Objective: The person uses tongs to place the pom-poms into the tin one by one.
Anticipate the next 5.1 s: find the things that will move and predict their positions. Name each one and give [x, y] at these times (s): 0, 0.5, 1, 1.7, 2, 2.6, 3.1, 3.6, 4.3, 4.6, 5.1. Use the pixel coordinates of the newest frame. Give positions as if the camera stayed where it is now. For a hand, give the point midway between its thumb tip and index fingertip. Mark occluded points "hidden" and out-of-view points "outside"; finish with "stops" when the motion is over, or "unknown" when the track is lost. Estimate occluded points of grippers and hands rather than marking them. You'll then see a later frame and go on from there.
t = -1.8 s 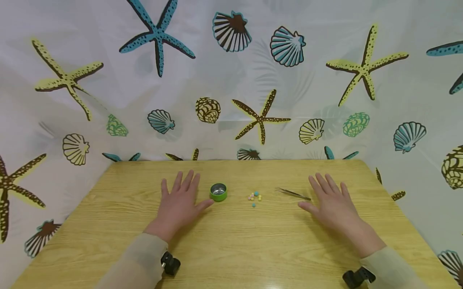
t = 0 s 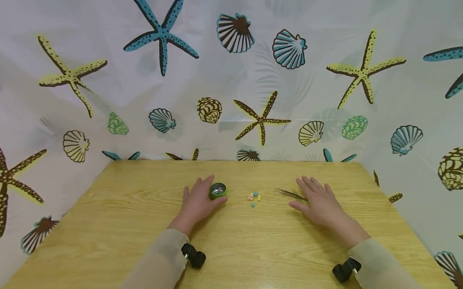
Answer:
small green tin: [218, 191] [219, 191] [220, 193] [229, 195] stops
metal tweezers: [292, 194] [292, 194] [292, 194] [292, 194] [292, 194] [292, 195] [292, 194] [292, 194] [291, 188] [288, 187] [281, 186]
left hand: [209, 182] [211, 185] [213, 187] [221, 190] [221, 190] unknown
right hand: [275, 185] [278, 187] [276, 187] [275, 187] [276, 188] [275, 189] [275, 191] [275, 190] [274, 186] [270, 183] [264, 182]

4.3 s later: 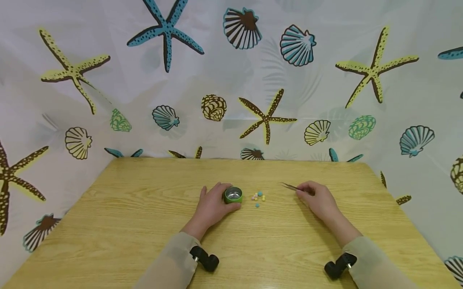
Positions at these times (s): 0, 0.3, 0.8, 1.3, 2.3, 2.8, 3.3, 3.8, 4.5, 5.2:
metal tweezers: [296, 189] [293, 187] [286, 186] [281, 188] [279, 189] [281, 188] [282, 186] [279, 183] [268, 183] [257, 186]
blue pom-pom: [260, 194] [260, 194] [260, 194] [260, 194] [261, 193] [262, 192] [263, 187] [259, 185] [248, 185] [237, 190]
right hand: [278, 185] [275, 183] [268, 181] [263, 184] [262, 185] [263, 184] [264, 181] [262, 179] [251, 179] [242, 182]

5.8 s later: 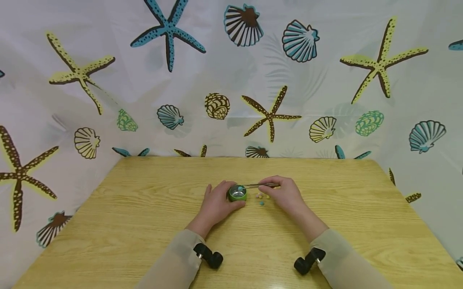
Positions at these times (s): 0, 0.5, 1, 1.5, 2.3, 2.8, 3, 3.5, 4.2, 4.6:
metal tweezers: [259, 185] [260, 184] [273, 180] [282, 181] [285, 184] [285, 185] [284, 186] [283, 187] [283, 189] [285, 184]
right hand: [244, 181] [246, 180] [257, 176] [264, 178] [266, 179] [266, 181] [266, 182] [265, 183] [266, 184] [267, 180]

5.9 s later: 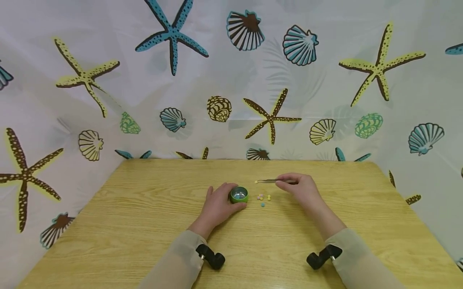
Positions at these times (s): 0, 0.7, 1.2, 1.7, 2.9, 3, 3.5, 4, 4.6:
metal tweezers: [276, 181] [266, 180] [262, 185] [260, 186] [277, 185] [280, 186] [283, 188] stops
yellow pom-pom: [256, 181] [245, 182] [241, 188] [241, 190] [242, 197] stops
right hand: [259, 176] [250, 177] [247, 181] [245, 182] [260, 181] [262, 182] [265, 184] stops

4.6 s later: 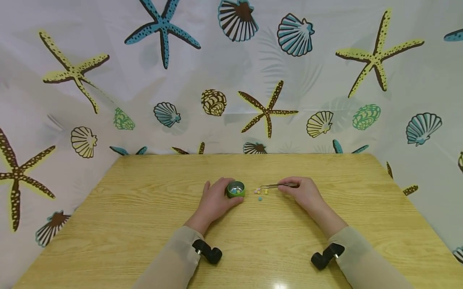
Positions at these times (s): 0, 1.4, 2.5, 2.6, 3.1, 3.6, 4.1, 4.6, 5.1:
pink pom-pom: [259, 189] [266, 185] stops

